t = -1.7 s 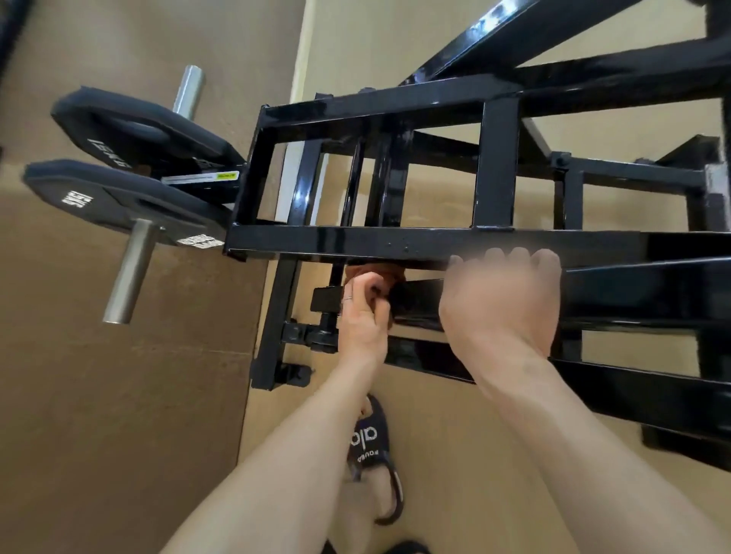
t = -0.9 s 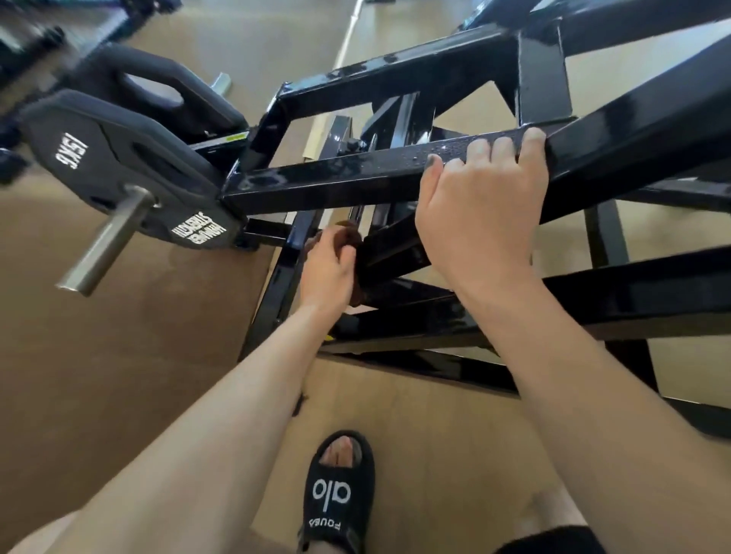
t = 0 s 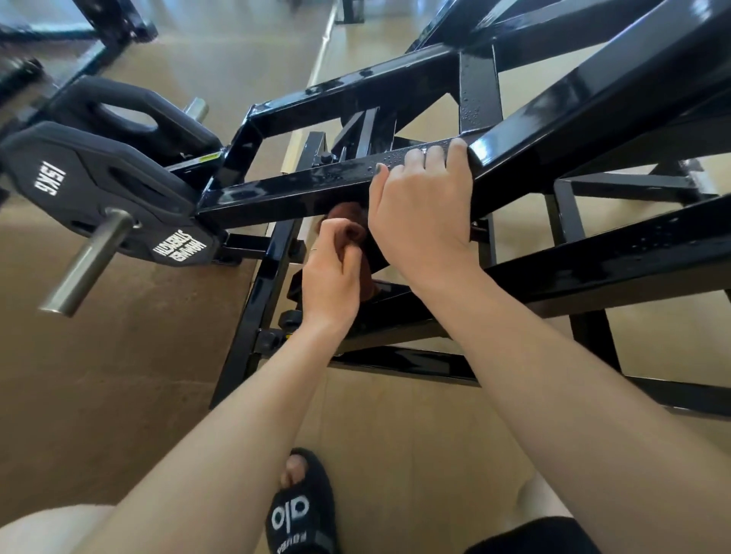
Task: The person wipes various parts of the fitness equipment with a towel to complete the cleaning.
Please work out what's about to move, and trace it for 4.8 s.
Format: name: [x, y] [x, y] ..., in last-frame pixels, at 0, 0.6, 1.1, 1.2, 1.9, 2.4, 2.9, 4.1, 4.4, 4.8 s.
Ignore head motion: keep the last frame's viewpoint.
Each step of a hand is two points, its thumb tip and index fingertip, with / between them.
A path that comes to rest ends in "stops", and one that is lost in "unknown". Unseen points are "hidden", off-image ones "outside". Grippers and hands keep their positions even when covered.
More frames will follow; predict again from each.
brown towel: [351, 234] [524, 204] outside [632, 215] [724, 205] outside outside hidden hidden hidden
left hand: [352, 240]/[357, 228] [536, 251]/[566, 234] outside [624, 250]/[656, 227] [717, 223]/outside outside outside unknown
right hand: [383, 165]/[420, 184] [682, 201]/[628, 193] outside outside outside unknown

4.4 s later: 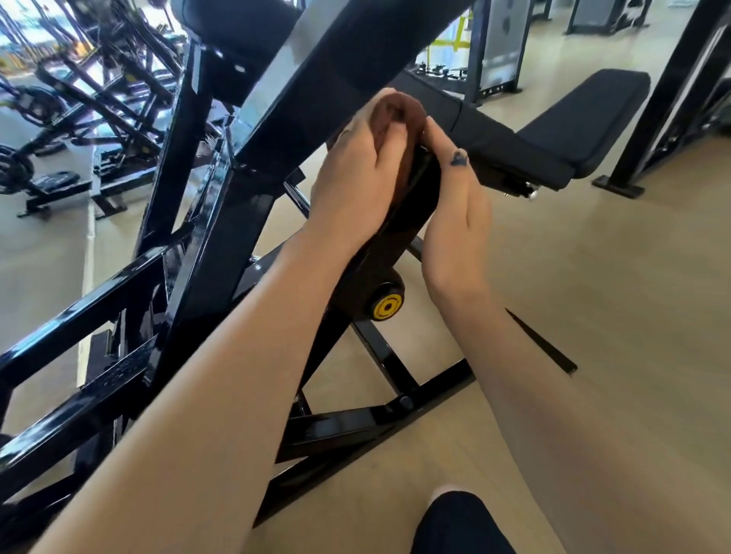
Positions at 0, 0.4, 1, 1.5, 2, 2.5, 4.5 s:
brown towel: [395, 128] [401, 119] [404, 103] [430, 136] [364, 209] [294, 287] [124, 531]
left hand: [393, 123]/[393, 103] [403, 112]/[413, 119] [398, 94]/[403, 104] [432, 121]/[441, 124] [376, 237]/[371, 194] [290, 311]/[287, 281] [156, 536]/[147, 514]
right hand: [459, 159]/[427, 129] [465, 160]/[453, 127] [472, 175]/[428, 175] [472, 178]/[424, 160] [428, 208]/[432, 185] [338, 311]/[363, 260] [115, 533]/[153, 492]

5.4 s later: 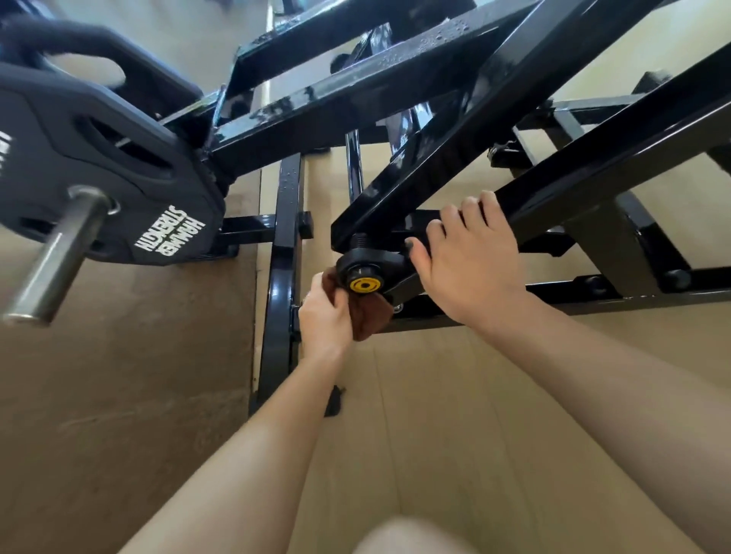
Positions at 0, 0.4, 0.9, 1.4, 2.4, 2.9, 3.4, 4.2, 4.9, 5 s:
brown towel: [361, 308] [354, 317] [332, 318] [307, 291] [290, 333] [288, 332] [295, 288] [290, 394] [481, 312] [488, 316]
left hand: [339, 284]/[339, 277] [339, 281]/[339, 278] [342, 307]/[336, 292] [305, 279]/[300, 264] [276, 351]/[273, 327] [312, 349]/[278, 305] [293, 265]/[284, 240] [284, 413]/[278, 390] [499, 313]/[466, 283] [510, 329]/[472, 284]
right hand: [414, 234]/[451, 233] [391, 277]/[414, 241] [345, 305]/[331, 259] [313, 336]/[311, 288] [298, 356]/[304, 293] [308, 350]/[295, 293] [324, 356]/[304, 287] [359, 384]/[320, 330] [478, 289]/[467, 291] [487, 297]/[485, 291]

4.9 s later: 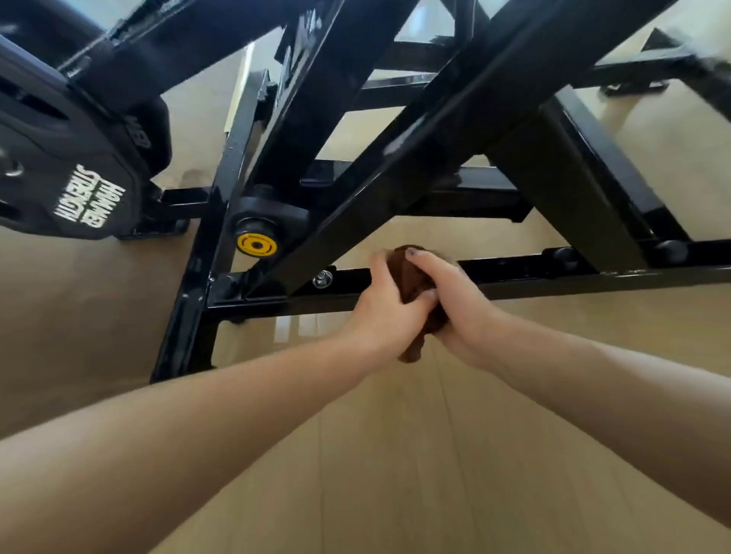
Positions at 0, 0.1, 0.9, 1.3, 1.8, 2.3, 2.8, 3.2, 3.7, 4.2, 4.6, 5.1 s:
brown towel: [413, 286] [424, 292] [423, 258] [508, 244] [435, 275] [498, 246] [438, 249] [445, 217] [454, 173] [451, 183] [457, 175] [527, 277]
left hand: [432, 287]/[398, 251] [446, 306]/[405, 253] [395, 193]/[346, 162] [390, 200]/[346, 167] [390, 192]/[345, 163] [387, 202]/[345, 165] [390, 205]/[347, 166] [387, 204]/[349, 163] [385, 207]/[349, 169] [385, 207]/[349, 167] [386, 203]/[348, 164] [597, 56]/outside
right hand: [407, 256]/[402, 262] [421, 268]/[426, 263] [389, 299]/[381, 273] [502, 266]/[507, 253] [365, 290]/[359, 282] [468, 270]/[463, 248] [437, 266]/[428, 239] [407, 196]/[401, 177] [454, 186]/[463, 152] [453, 199]/[452, 160] [403, 214]/[386, 178] [546, 240]/[550, 204]

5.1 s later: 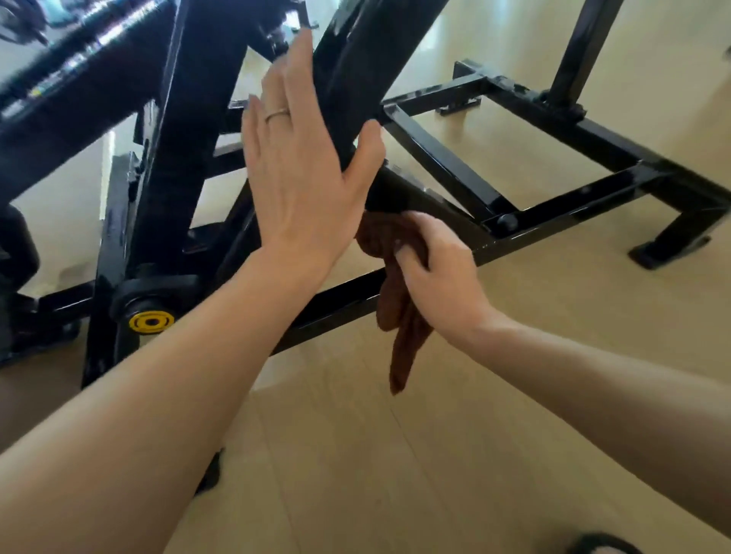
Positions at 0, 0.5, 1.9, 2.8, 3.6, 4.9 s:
brown towel: [397, 274] [382, 187] [468, 236] [478, 249] [485, 244] [477, 206]
left hand: [364, 113]/[299, 46] [367, 117]/[303, 48] [451, 233]/[434, 202] [459, 228]/[436, 208] [458, 233]/[436, 202] [522, 234]/[483, 209]
right hand: [399, 241]/[394, 214] [389, 162]/[380, 143] [474, 197]/[457, 197] [463, 193]/[447, 194] [472, 196]/[464, 201] [462, 181]/[461, 163]

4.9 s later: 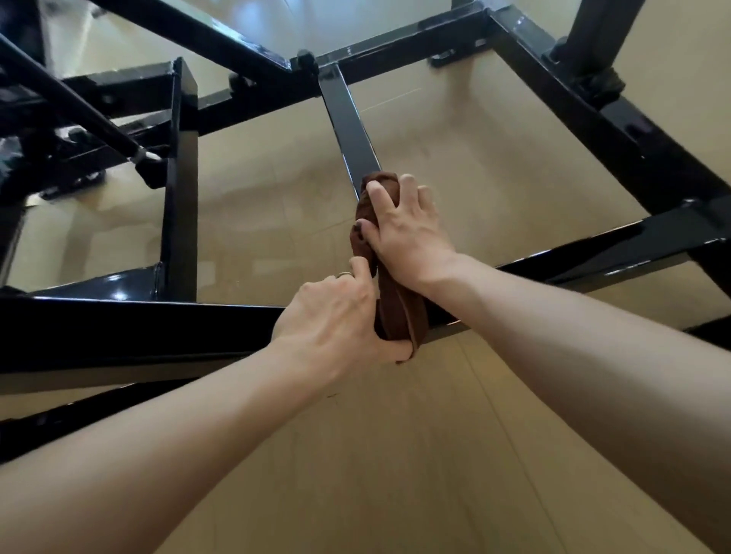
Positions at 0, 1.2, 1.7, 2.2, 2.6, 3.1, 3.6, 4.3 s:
brown towel: [388, 257] [361, 205] [430, 265] [629, 235] [552, 268] outside [684, 220] [609, 140]
left hand: [416, 335]/[361, 286] [413, 337]/[375, 288] [447, 337]/[392, 281] [525, 321]/[488, 272] [534, 316]/[489, 270] [600, 281]/[557, 253] [603, 281]/[557, 257] [607, 281]/[560, 258]
right hand: [362, 220]/[372, 187] [351, 181]/[357, 172] [434, 269]/[444, 260] [662, 208]/[675, 205] [569, 253]/[574, 248] outside [679, 171]/[691, 155] [595, 109]/[633, 85]

